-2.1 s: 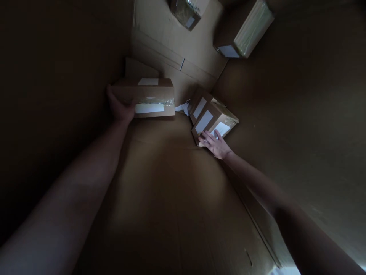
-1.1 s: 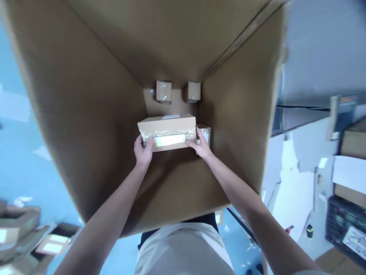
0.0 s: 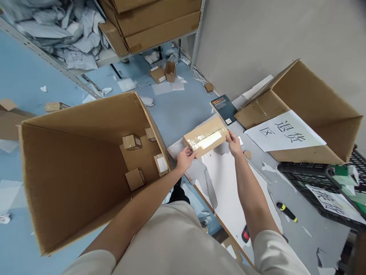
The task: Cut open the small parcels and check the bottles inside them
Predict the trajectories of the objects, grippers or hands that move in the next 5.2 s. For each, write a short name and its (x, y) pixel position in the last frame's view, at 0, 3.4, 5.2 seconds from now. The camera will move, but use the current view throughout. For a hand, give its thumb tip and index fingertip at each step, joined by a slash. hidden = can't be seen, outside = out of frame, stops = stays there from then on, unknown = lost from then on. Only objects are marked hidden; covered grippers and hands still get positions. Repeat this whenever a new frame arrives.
taped cardboard parcel with wide label: (162, 164) (215, 157) hidden
left hand: (199, 153)/(193, 147) (207, 178)/(201, 160) (164, 169)/(166, 170)
right hand: (227, 134)/(226, 129) (232, 150)/(231, 147) (166, 157)/(163, 153)

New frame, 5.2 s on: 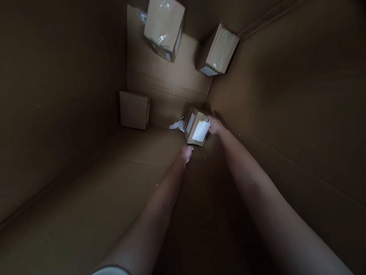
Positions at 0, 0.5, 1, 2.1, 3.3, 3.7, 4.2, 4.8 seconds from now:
small taped cardboard parcel with white labels: (197, 127) (192, 124) (184, 126) outside outside outside outside outside
left hand: (192, 142)/(192, 143) (186, 140)/(183, 137) (152, 136)/(156, 124) outside outside outside outside outside
right hand: (210, 129)/(207, 116) (204, 121)/(205, 115) (206, 125)/(206, 123) outside outside outside outside outside

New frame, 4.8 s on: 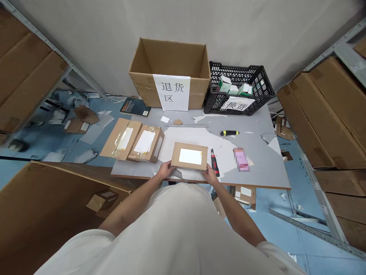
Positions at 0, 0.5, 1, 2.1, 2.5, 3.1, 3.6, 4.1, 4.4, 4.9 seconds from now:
red and black utility knife: (214, 163) (214, 163) (214, 163) (214, 163) (214, 163) (214, 163) (217, 155) (187, 148) (185, 147) (219, 152)
left hand: (177, 168)/(176, 163) (175, 150)/(173, 156) (174, 161)/(173, 156) (177, 155)/(176, 154) (175, 167)/(176, 161) (179, 157)/(176, 154) (184, 165)/(185, 157) (183, 162)/(188, 159) stops
right hand: (203, 174)/(201, 162) (205, 152)/(203, 158) (206, 165)/(205, 154) (203, 156)/(203, 161) unknown

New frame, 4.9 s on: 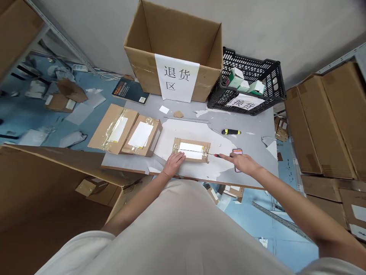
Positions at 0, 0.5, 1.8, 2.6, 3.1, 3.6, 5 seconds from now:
red and black utility knife: (224, 157) (224, 162) (224, 170) (211, 141) (214, 152) (207, 173) (217, 167)
left hand: (181, 160)/(186, 157) (186, 163)/(187, 144) (187, 160)/(188, 140) (180, 161)/(176, 159) (181, 156)/(178, 152) (187, 135)/(189, 131) (186, 167)/(185, 144)
right hand: (238, 161)/(222, 155) (222, 167)/(223, 158) (225, 177)/(222, 166) (209, 138)/(209, 139) (210, 152)/(210, 151) (205, 171)/(203, 170) (215, 169)/(216, 159)

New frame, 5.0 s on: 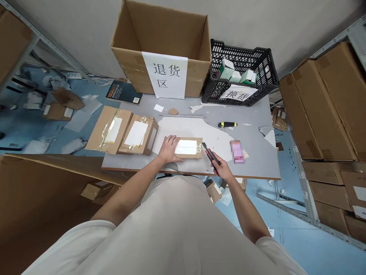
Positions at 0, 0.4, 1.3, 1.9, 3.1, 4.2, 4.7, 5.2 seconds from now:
red and black utility knife: (211, 157) (213, 162) (218, 146) (209, 147) (212, 140) (212, 152) (221, 155) (215, 159)
left hand: (183, 161)/(181, 139) (183, 161)/(181, 140) (180, 160)/(179, 138) (171, 146)/(171, 149) (176, 155)/(174, 146) (178, 156)/(182, 154) (179, 156)/(182, 155) (185, 159)/(186, 137)
right hand: (212, 161)/(213, 152) (215, 167)/(213, 157) (213, 153)/(219, 145) (205, 154)/(209, 143) (208, 148)/(211, 139) (223, 155)/(207, 149) (231, 161)/(220, 153) (217, 163)/(217, 155)

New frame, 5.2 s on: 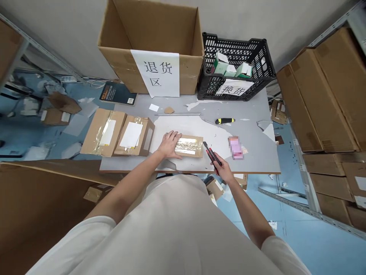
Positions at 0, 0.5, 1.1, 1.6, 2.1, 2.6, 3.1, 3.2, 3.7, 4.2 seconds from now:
red and black utility knife: (212, 157) (213, 160) (219, 156) (200, 127) (204, 154) (207, 138) (210, 147) (209, 149) (208, 150) (210, 152)
left hand: (182, 158)/(182, 135) (182, 156)/(182, 135) (180, 144)/(180, 132) (172, 152)/(171, 152) (177, 133)/(174, 124) (168, 141)/(164, 139) (179, 151)/(176, 131) (181, 153)/(179, 131) stops
right hand: (214, 160)/(214, 152) (214, 168)/(213, 157) (219, 162)/(218, 160) (199, 128)/(200, 128) (204, 154)/(204, 154) (208, 140)/(207, 138) (210, 149)/(213, 142) (209, 153)/(212, 145) (209, 154)/(210, 146) (212, 159)/(210, 148)

